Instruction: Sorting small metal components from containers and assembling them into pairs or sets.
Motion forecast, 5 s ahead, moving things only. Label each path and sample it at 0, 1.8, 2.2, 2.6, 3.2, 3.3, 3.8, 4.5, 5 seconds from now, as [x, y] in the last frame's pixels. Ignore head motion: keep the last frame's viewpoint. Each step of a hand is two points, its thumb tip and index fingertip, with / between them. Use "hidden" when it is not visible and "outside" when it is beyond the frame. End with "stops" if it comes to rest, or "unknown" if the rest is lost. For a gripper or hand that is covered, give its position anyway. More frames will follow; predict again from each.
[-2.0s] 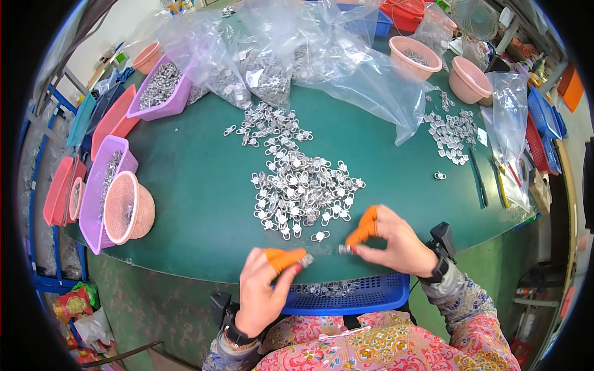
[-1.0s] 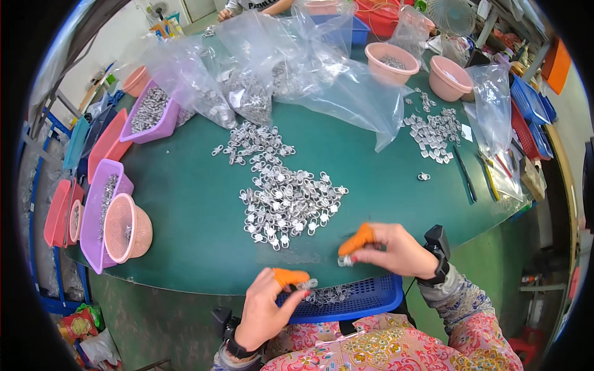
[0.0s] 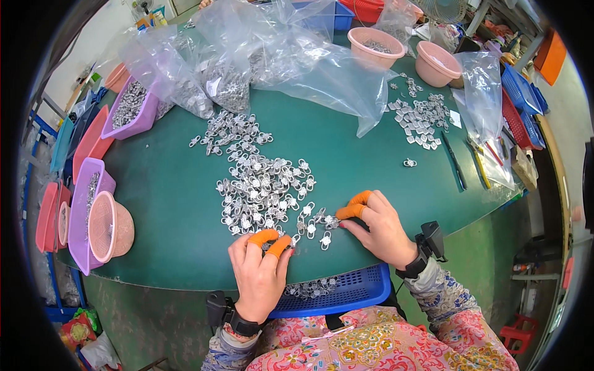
silver double-loop metal clasp: hidden hidden hidden hidden [277, 242] [277, 242] [289, 272] hidden hidden
silver double-loop metal clasp: hidden hidden hidden hidden [330, 225] [330, 225] [343, 242] hidden hidden
left hand: [286, 253]/[285, 241] [295, 258]/[299, 248] [296, 235]/[290, 224] [284, 277]/[285, 259] [264, 258]/[262, 243] [271, 256]/[265, 240] [275, 275]/[275, 265] [299, 240]/[297, 232] [305, 240]/[302, 237]
right hand: [343, 227]/[342, 213] [345, 236]/[341, 226] [316, 212]/[317, 201] [327, 244]/[319, 230] [346, 237]/[336, 214] [343, 233]/[335, 211] [351, 242]/[347, 233] [338, 230]/[340, 220] [332, 229]/[328, 215]

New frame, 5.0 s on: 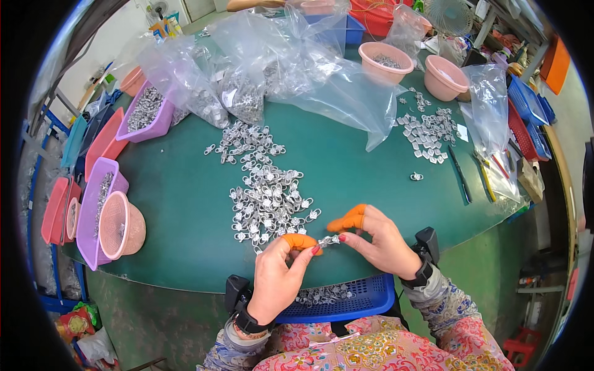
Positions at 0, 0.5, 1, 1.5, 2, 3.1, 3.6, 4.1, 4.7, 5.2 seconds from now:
silver double-loop metal clasp: [334, 239] [331, 243] [333, 243] [335, 245] hidden [385, 187] stops
left hand: [312, 249]/[310, 245] [316, 250]/[320, 245] [315, 249]/[318, 242] [318, 256]/[317, 246] [310, 245]/[313, 232] [290, 247]/[292, 227] [286, 248]/[287, 241] [289, 257]/[270, 221] [304, 260]/[298, 247] [300, 242]/[298, 238]
right hand: [339, 239]/[335, 226] [334, 237]/[326, 232] [337, 237]/[329, 234] [341, 246]/[333, 236] [380, 208]/[377, 193] [310, 237]/[313, 219] [336, 237]/[332, 230] [305, 236]/[291, 213] [350, 257]/[350, 234] [355, 238]/[352, 229]

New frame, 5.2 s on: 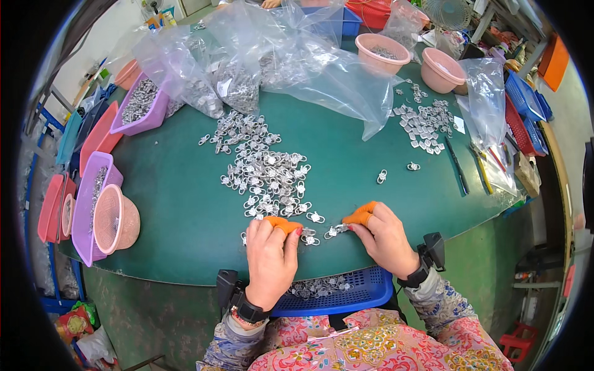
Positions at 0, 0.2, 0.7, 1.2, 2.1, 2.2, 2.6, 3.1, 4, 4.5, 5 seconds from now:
silver double-loop metal clasp: [307, 232] [298, 245] hidden hidden hidden hidden hidden hidden hidden hidden hidden
silver double-loop metal clasp: hidden hidden hidden hidden hidden hidden hidden [318, 223] [370, 151] stops
silver double-loop metal clasp: hidden hidden hidden hidden hidden hidden hidden hidden [289, 210] [343, 182] [368, 166]
left hand: [296, 233]/[294, 229] [283, 245]/[286, 241] [304, 246]/[304, 232] [284, 243]/[274, 231] [283, 220]/[278, 209] [282, 217]/[277, 209] [281, 225]/[281, 219] [293, 229]/[296, 222] [301, 262]/[300, 253] [291, 262]/[291, 256] [294, 262]/[294, 256]
right hand: [351, 229]/[348, 220] [357, 239]/[352, 230] [338, 235]/[336, 220] [325, 232]/[323, 214] [310, 215]/[309, 197] [312, 214]/[313, 200] [313, 228]/[317, 218] [324, 217]/[326, 215] [299, 220]/[301, 208] [353, 186]/[355, 181] [300, 210]/[294, 199]

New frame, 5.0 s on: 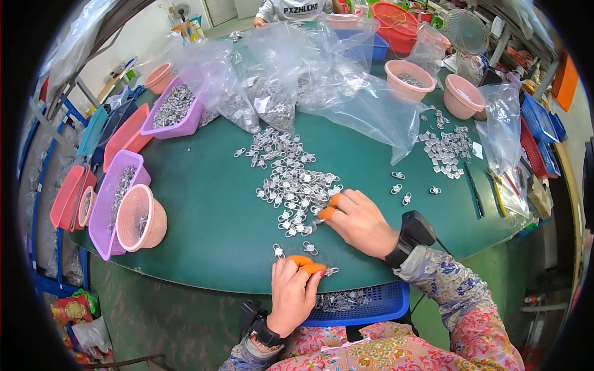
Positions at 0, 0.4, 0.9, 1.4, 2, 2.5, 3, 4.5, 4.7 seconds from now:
silver double-loop metal clasp: [318, 221] [338, 243] hidden hidden hidden hidden hidden hidden hidden
silver double-loop metal clasp: hidden hidden hidden [326, 227] [332, 239] [332, 258] [329, 264] hidden hidden
silver double-loop metal clasp: hidden [331, 222] [331, 222] [344, 231] [350, 241] [349, 241] [332, 262] hidden hidden
left hand: [320, 274]/[320, 268] [316, 274]/[316, 268] [312, 267]/[318, 255] [314, 234]/[316, 225] [322, 249]/[326, 236] [311, 273]/[324, 257] [287, 260]/[288, 247] [288, 264]/[277, 245] [286, 265]/[278, 251]
right hand: [329, 226]/[324, 216] [343, 234]/[342, 230] [349, 240]/[345, 226] [350, 231]/[354, 227] [357, 239]/[358, 237] [357, 251]/[357, 236] [341, 269]/[339, 252] [353, 230]/[354, 223] [339, 226]/[342, 215]

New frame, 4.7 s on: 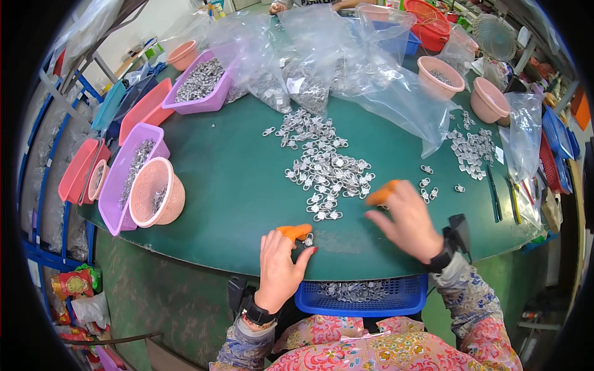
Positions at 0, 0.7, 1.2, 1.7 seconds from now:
left hand: [311, 250]/[305, 234] [306, 244]/[308, 229] [314, 228]/[318, 207] [314, 246]/[317, 231]
right hand: [370, 214]/[374, 203] [358, 230]/[359, 224] [340, 224]/[333, 209] [365, 243]/[361, 227]

